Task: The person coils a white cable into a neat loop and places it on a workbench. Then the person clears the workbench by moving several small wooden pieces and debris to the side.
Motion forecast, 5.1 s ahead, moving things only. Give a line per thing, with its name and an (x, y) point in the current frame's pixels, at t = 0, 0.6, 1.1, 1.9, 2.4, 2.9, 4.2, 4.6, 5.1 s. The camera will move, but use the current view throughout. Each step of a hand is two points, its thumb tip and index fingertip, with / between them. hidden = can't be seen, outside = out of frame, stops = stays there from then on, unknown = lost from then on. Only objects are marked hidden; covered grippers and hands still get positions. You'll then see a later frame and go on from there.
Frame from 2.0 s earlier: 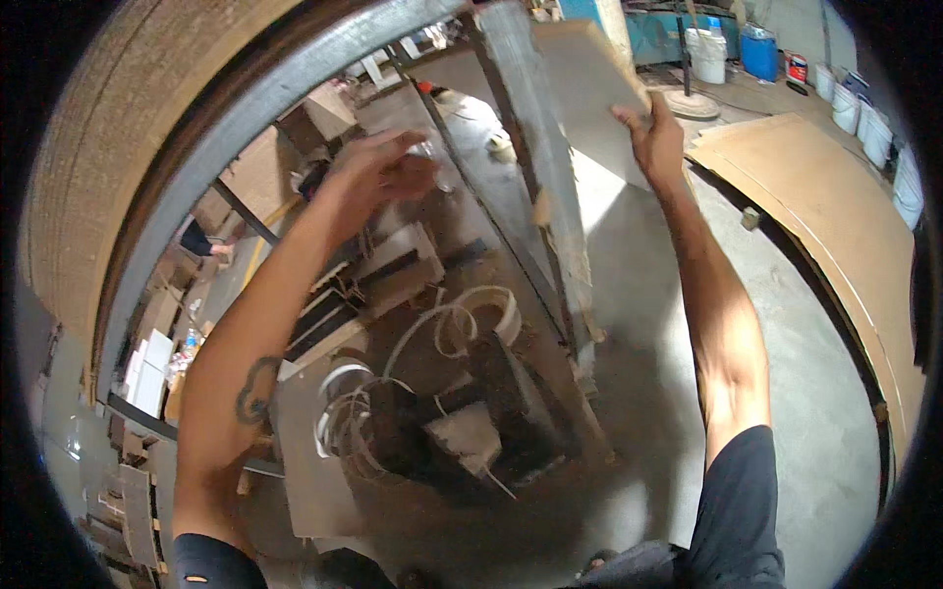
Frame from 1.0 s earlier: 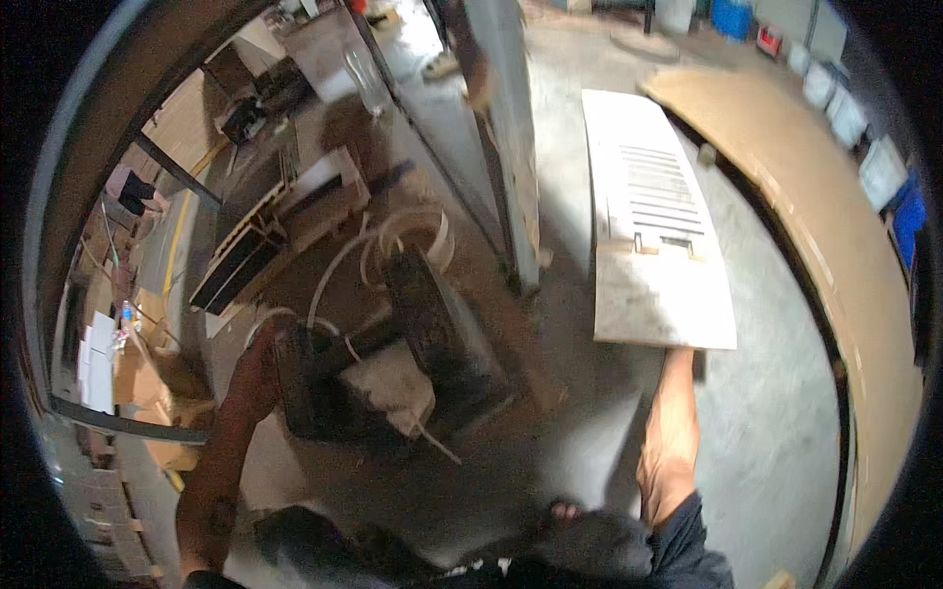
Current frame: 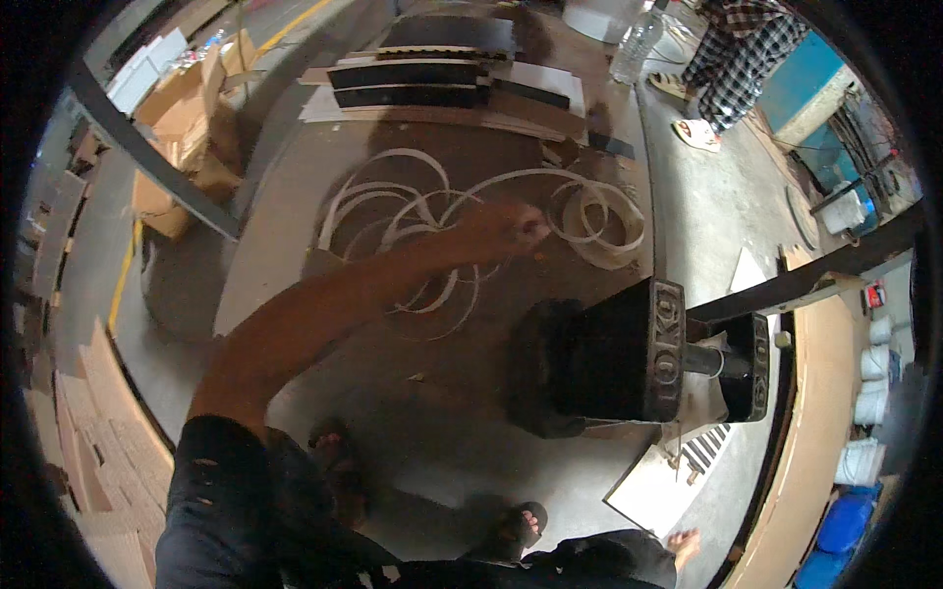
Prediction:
coil of white edge banding strip: (601, 224) (585, 209) (553, 192) (293, 134) (99, 473) (271, 451) outside outside outside
left hand: (540, 240)/(531, 236) (592, 249)/(590, 247) (578, 170)/(569, 182) (179, 47)/(246, 42) unknown
right hand: (697, 529)/(686, 531) (752, 470)/(742, 459) (823, 391)/(782, 323) (419, 436)/(426, 357) (237, 279)/(227, 223) (302, 319)/(310, 252) outside/(177, 547) (259, 573)/(266, 521) (231, 583)/(265, 546)

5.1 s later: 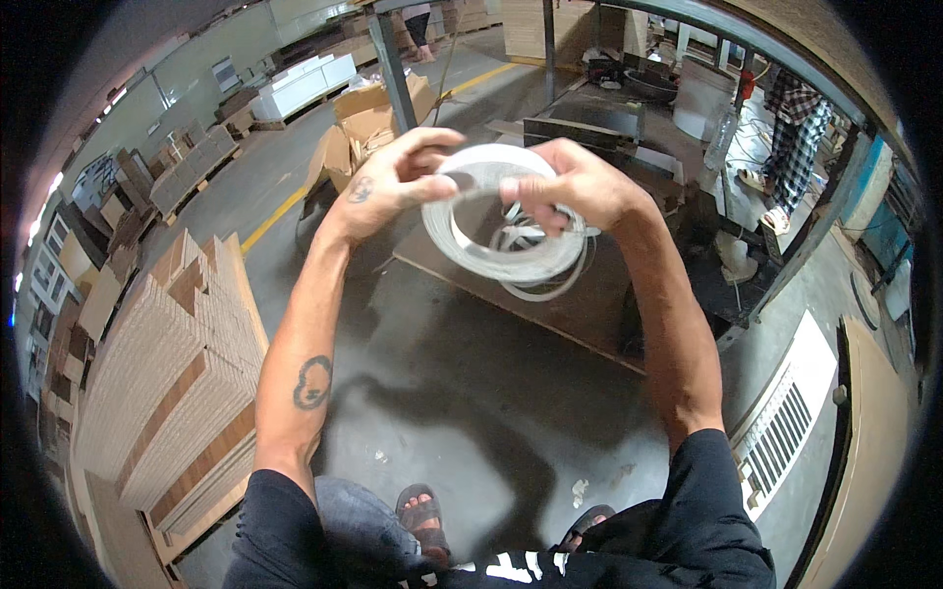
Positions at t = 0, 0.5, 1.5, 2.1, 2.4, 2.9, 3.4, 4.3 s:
coil of white edge banding strip: (504, 212) (462, 179) (461, 252) (478, 264) (474, 221) (491, 272) (461, 187) (463, 274)
left hand: (456, 185)/(462, 154) (395, 145)/(417, 165) (424, 231)/(431, 227) (456, 211)/(453, 227) (438, 167)/(443, 185) (497, 238)/(489, 238) (407, 149)/(420, 156) (455, 246)/(451, 221)
right hand: (502, 194)/(520, 208) (507, 153)/(493, 171) (479, 226)/(489, 242) (479, 218)/(477, 225) (508, 174)/(495, 191) (495, 237)/(494, 236) (508, 167)/(504, 172) (472, 262)/(472, 263)

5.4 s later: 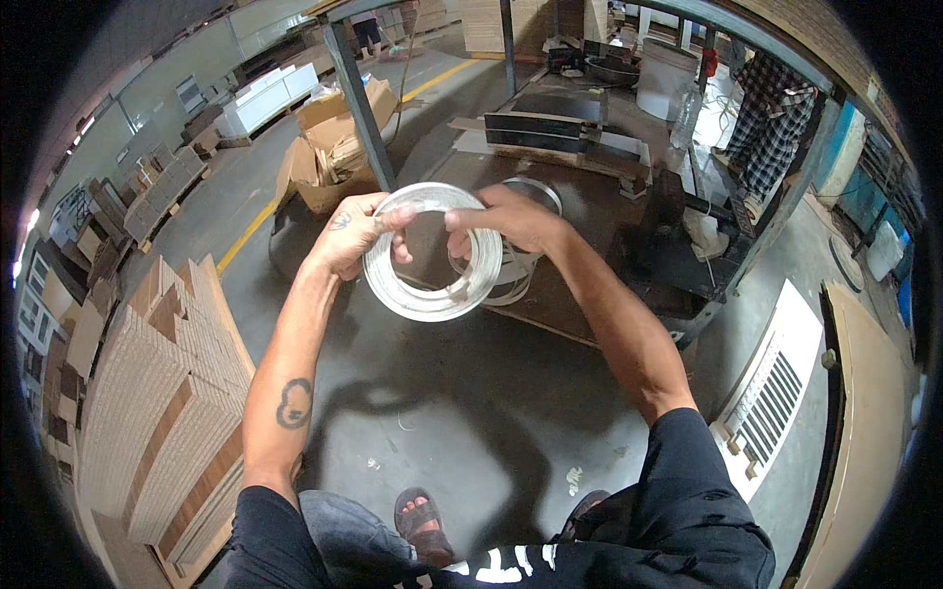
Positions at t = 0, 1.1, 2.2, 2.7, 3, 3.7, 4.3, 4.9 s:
coil of white edge banding strip: (432, 252) (438, 293) (443, 294) (413, 218) (396, 211) (428, 144) (449, 255) (370, 166)
left hand: (415, 209)/(413, 217) (438, 282)/(440, 273) (439, 288)/(438, 268) (378, 184)/(383, 198) (375, 175)/(368, 191) (374, 162)/(404, 170) (443, 228)/(440, 227) (310, 137)/(325, 147)
right hand: (449, 215)/(451, 228) (442, 280)/(447, 275) (444, 280)/(442, 272) (447, 202)/(448, 200) (477, 218)/(466, 200) (457, 155)/(449, 164) (458, 227)/(460, 232) (489, 138)/(479, 163)

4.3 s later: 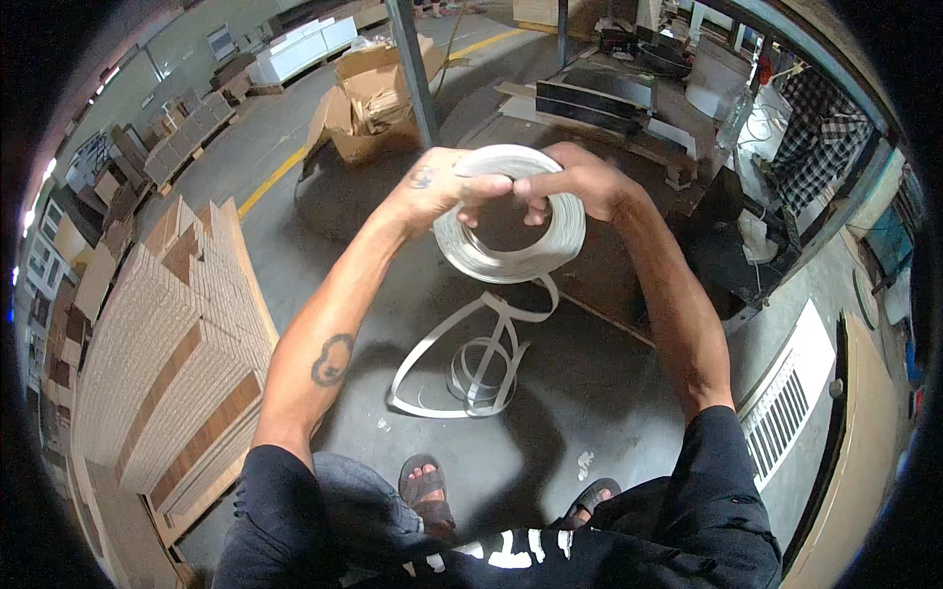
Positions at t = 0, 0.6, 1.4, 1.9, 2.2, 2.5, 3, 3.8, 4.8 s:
coil of white edge banding strip: (508, 215) (441, 107) (374, 382) (377, 401) (487, 385) (472, 354) (488, 295) (501, 330) (495, 308)
left hand: (508, 185)/(501, 184) (379, 65)/(392, 80) (368, 387)/(360, 378) (373, 407)/(364, 395) (464, 385)/(450, 370) (476, 358)/(463, 350) (421, 298)/(445, 302) (488, 320)/(473, 314) (434, 294)/(444, 285)
right hand: (522, 187)/(520, 193) (572, 100)/(555, 124) (628, 364)/(642, 375) (626, 384)/(635, 395) (481, 378)/(473, 335) (519, 342)/(504, 320) (559, 299)/(527, 288) (552, 319)/(528, 315) (573, 310)/(547, 279)

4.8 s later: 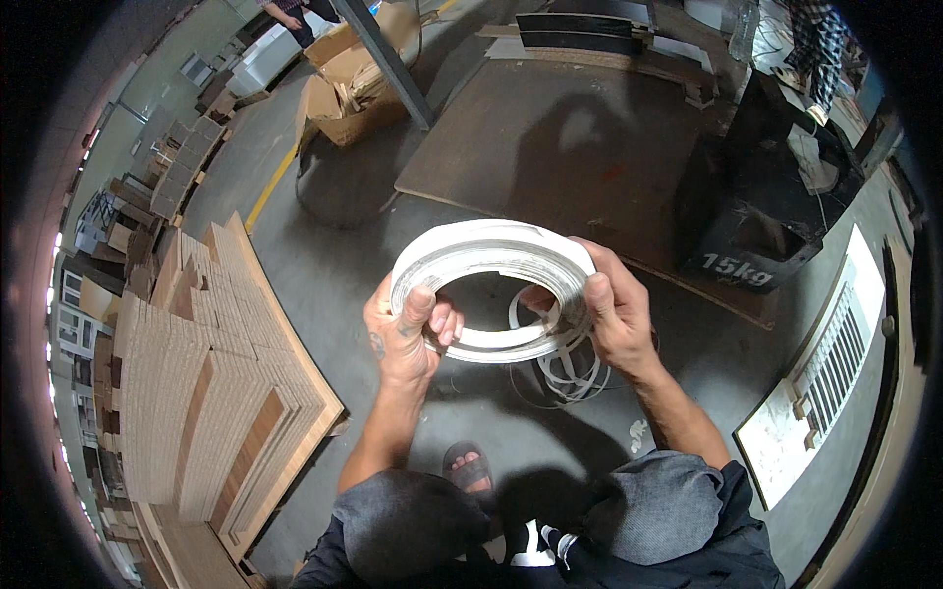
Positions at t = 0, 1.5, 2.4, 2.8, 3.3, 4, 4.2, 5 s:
coil of white edge banding strip: (494, 292) (529, 366) (546, 378) (489, 283) (546, 375) (553, 347) (539, 381) (496, 315)
left hand: (413, 289)/(431, 270) (532, 381)/(539, 321) (530, 376)/(524, 350) (409, 279)/(433, 294) (547, 370)/(547, 362) (533, 356)/(522, 279) (549, 363)/(544, 358) (432, 304)/(454, 296)
right hand: (595, 282)/(558, 242) (521, 347)/(520, 331) (524, 347)/(534, 345) (567, 282)/(542, 289) (552, 342)/(564, 344) (559, 321)/(568, 319) (543, 350)/(544, 348) (577, 268)/(545, 251)

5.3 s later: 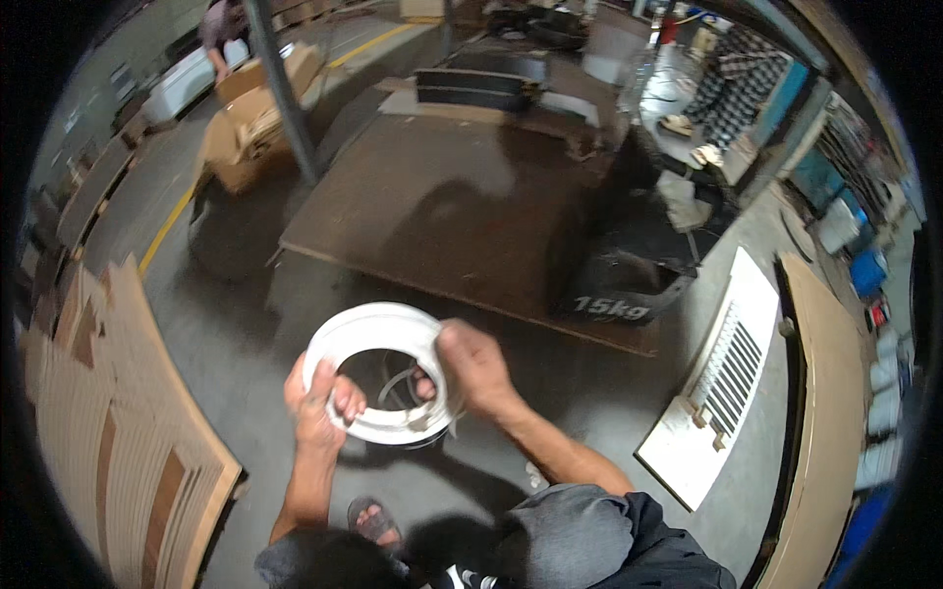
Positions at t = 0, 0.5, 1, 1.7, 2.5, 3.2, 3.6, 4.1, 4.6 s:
coil of white edge banding strip: (382, 373) (417, 388) (391, 406) (417, 389) (449, 360) (427, 422) (419, 386) (436, 373) (428, 416)
left hand: (321, 359)/(336, 351) (378, 405)/(334, 321) (337, 389)/(344, 376) (352, 401)/(351, 357) (379, 360)/(396, 369) (434, 425)/(449, 405) (380, 377)/(389, 380) (398, 382)/(390, 346) (417, 401)/(418, 400)
right hand: (445, 331)/(422, 347) (416, 374)/(423, 373) (425, 373)/(416, 381) (443, 348)/(443, 367) (540, 294)/(509, 317) (430, 397)/(449, 386) (482, 342)/(459, 355) (483, 329)/(474, 355) (453, 371)/(452, 382)

